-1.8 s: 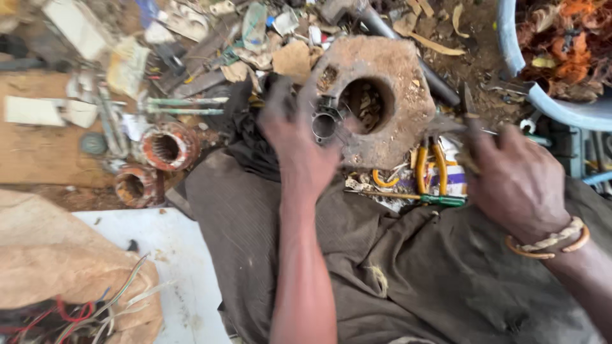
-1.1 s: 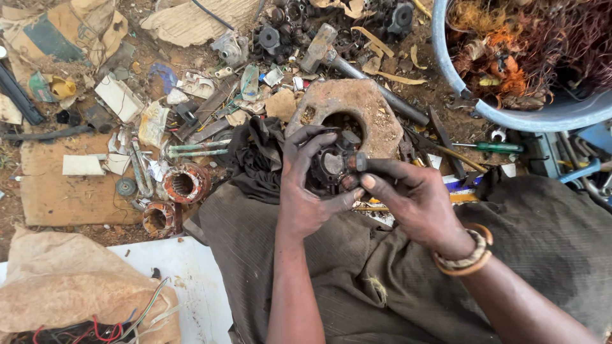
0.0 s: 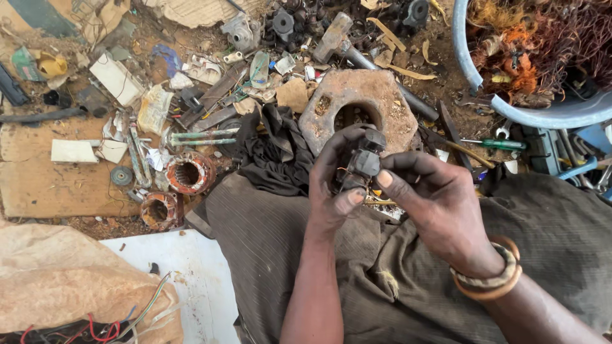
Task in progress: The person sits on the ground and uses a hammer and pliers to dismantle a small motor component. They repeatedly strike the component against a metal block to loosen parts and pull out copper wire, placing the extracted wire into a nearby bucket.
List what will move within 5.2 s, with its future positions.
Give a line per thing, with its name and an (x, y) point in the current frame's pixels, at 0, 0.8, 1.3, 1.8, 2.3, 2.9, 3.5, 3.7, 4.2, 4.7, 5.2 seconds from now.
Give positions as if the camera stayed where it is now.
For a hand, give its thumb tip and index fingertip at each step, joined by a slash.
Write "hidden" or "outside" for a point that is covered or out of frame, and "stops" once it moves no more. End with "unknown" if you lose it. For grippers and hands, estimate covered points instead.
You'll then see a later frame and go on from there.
black motor stator with copper coils: (361, 162) (373, 176) (357, 165) (360, 171) (370, 166) (368, 167) (362, 168) (366, 172) (345, 156) (412, 155) (458, 162)
left hand: (364, 192)/(361, 131) (383, 211)/(374, 149) (369, 191)/(353, 136) (377, 196)/(365, 143) (371, 189)/(370, 137) (385, 195)/(373, 139) (378, 201)/(365, 137) (381, 204)/(369, 143) (359, 182)/(342, 130) (416, 174)/(404, 122) (441, 155)/(439, 135)
right hand: (382, 182)/(380, 169) (404, 185)/(405, 178) (397, 195)/(402, 193) (414, 163)/(404, 172) (431, 151)/(424, 157) (437, 182)/(424, 168) (440, 197)/(433, 160) (454, 190)/(419, 157) (471, 232)/(442, 233) (429, 179)/(423, 139) (452, 167)/(436, 143)

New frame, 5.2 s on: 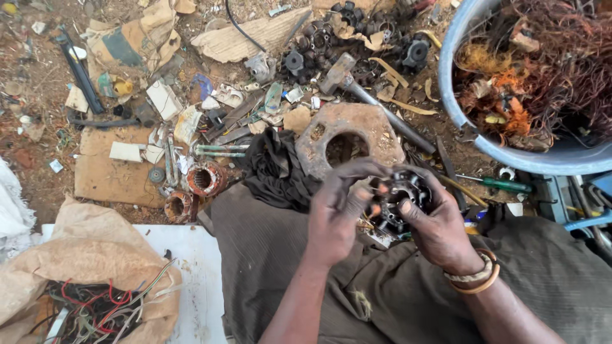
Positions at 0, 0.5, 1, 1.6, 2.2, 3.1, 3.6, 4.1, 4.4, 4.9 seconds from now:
black motor stator with copper coils: (400, 199) (416, 207) (407, 197) (416, 189) (429, 184) (445, 181) (427, 187) (457, 165) (415, 177) (414, 175)
thin copper wire strand: (371, 199) (358, 155) (365, 180) (375, 212) (361, 189) (343, 161) hidden hidden hidden hidden
left hand: (363, 190)/(371, 174) (255, 153)/(263, 161) (285, 166)/(279, 152) (369, 205)/(359, 197) (396, 219)/(394, 201) (272, 151)/(267, 143) (379, 174)/(379, 168) (292, 176)/(308, 177) (328, 174)/(354, 142) (392, 175)/(389, 142)
right hand: (405, 203)/(399, 180) (437, 187)/(422, 176) (419, 181)/(405, 178) (423, 179)/(421, 172) (430, 179)/(443, 165) (448, 174)/(455, 156) (426, 186)/(435, 166) (430, 183)/(434, 169) (411, 184)/(426, 159) (414, 174)/(422, 151)

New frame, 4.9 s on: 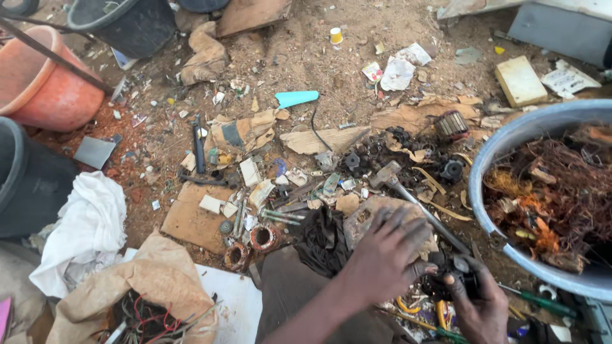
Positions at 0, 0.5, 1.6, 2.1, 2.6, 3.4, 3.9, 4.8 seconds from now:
black motor stator with copper coils: (449, 277) (468, 274) (486, 265) (448, 280) (464, 263) (477, 265) (471, 265) (480, 257)
left hand: (425, 266)/(424, 240) (384, 261)/(401, 256) (425, 265)/(428, 257) (376, 231)/(392, 225) (427, 260)/(419, 250) (345, 211)/(354, 196) (430, 262)/(427, 249) (355, 198)/(370, 182)
right hand: (449, 276)/(458, 257) (477, 267)/(477, 255) (476, 265)/(484, 259) (455, 279)/(455, 262) (466, 267)/(478, 253) (477, 269)/(482, 254) (468, 273)/(482, 253) (475, 260)/(489, 243)

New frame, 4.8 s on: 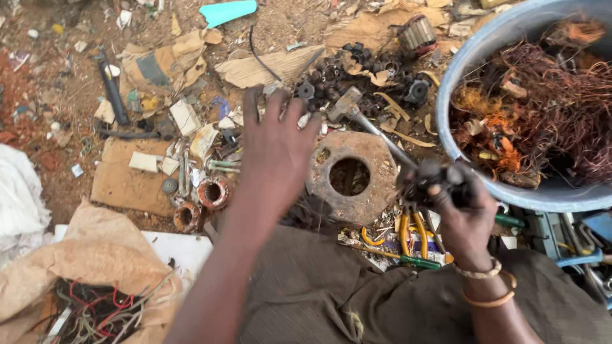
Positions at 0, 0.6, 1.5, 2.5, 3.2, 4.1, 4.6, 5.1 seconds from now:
black motor stator with copper coils: (435, 184) (439, 182) (424, 189) (430, 187) (428, 203) (437, 188) (439, 183) (449, 187)
thin copper wire strand: (398, 187) (404, 182) hidden hidden hidden (301, 275) (406, 183) (321, 259)
left hand: (300, 137)/(316, 115) (387, 188)/(395, 167) (343, 169)/(356, 148) (313, 165)/(320, 145) (362, 181)/(369, 165) (374, 191)/(381, 177) (386, 186)/(405, 161) (380, 172)/(392, 163)
right hand: (430, 188)/(444, 169) (443, 185)/(455, 166) (422, 196)/(440, 174) (425, 192)/(439, 172) (428, 204)/(436, 186) (434, 195)/(441, 182) (435, 190)/(452, 170) (442, 194)/(456, 174)

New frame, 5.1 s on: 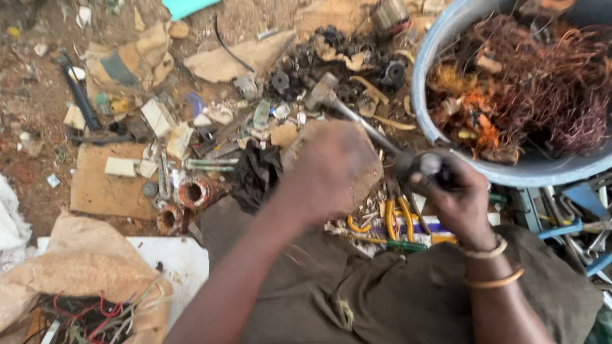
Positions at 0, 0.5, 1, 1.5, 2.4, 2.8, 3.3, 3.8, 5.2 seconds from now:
black motor stator with copper coils: (425, 170) (431, 164) (411, 188) (434, 162) (431, 166) (421, 172) (409, 151) (412, 160) (432, 147)
thin copper wire strand: (298, 254) (391, 165) (303, 273) (322, 262) (324, 257) (324, 289) hidden hidden (307, 215)
left hand: (351, 162)/(363, 152) (372, 174)/(376, 152) (320, 153)/(342, 132) (383, 164)/(386, 154) (391, 171)/(387, 145) (364, 168)/(372, 154) (338, 126)/(346, 99) (374, 135)/(372, 146) (325, 124)/(331, 114)
right hand: (418, 178)/(430, 157) (426, 167)/(444, 151) (405, 187)/(412, 162) (428, 168)/(446, 150) (426, 169)/(444, 148) (424, 183)/(428, 166) (404, 149)/(414, 136) (410, 151)/(421, 140) (425, 156)/(437, 141)

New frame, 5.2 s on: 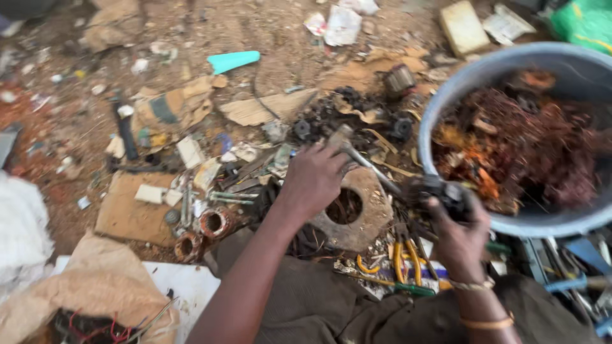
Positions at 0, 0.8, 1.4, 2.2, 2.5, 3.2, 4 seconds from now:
black motor stator with copper coils: (436, 196) (429, 204) (422, 204) (431, 204) (428, 209) (422, 207) (426, 205)
thin copper wire strand: (320, 250) (324, 293) (336, 270) (338, 278) (327, 280) (331, 269) hidden
left hand: (341, 170)/(346, 161) (358, 171)/(355, 166) (381, 202)/(394, 194) (388, 202)/(392, 196) (376, 201)/(374, 199) (368, 188)/(372, 176) (364, 208)/(372, 205)
right hand: (430, 204)/(441, 191) (431, 214)/(441, 197) (417, 212)/(430, 193) (425, 208)/(437, 191) (428, 210)/(441, 193) (416, 217)/(426, 199) (428, 214)/(438, 196)

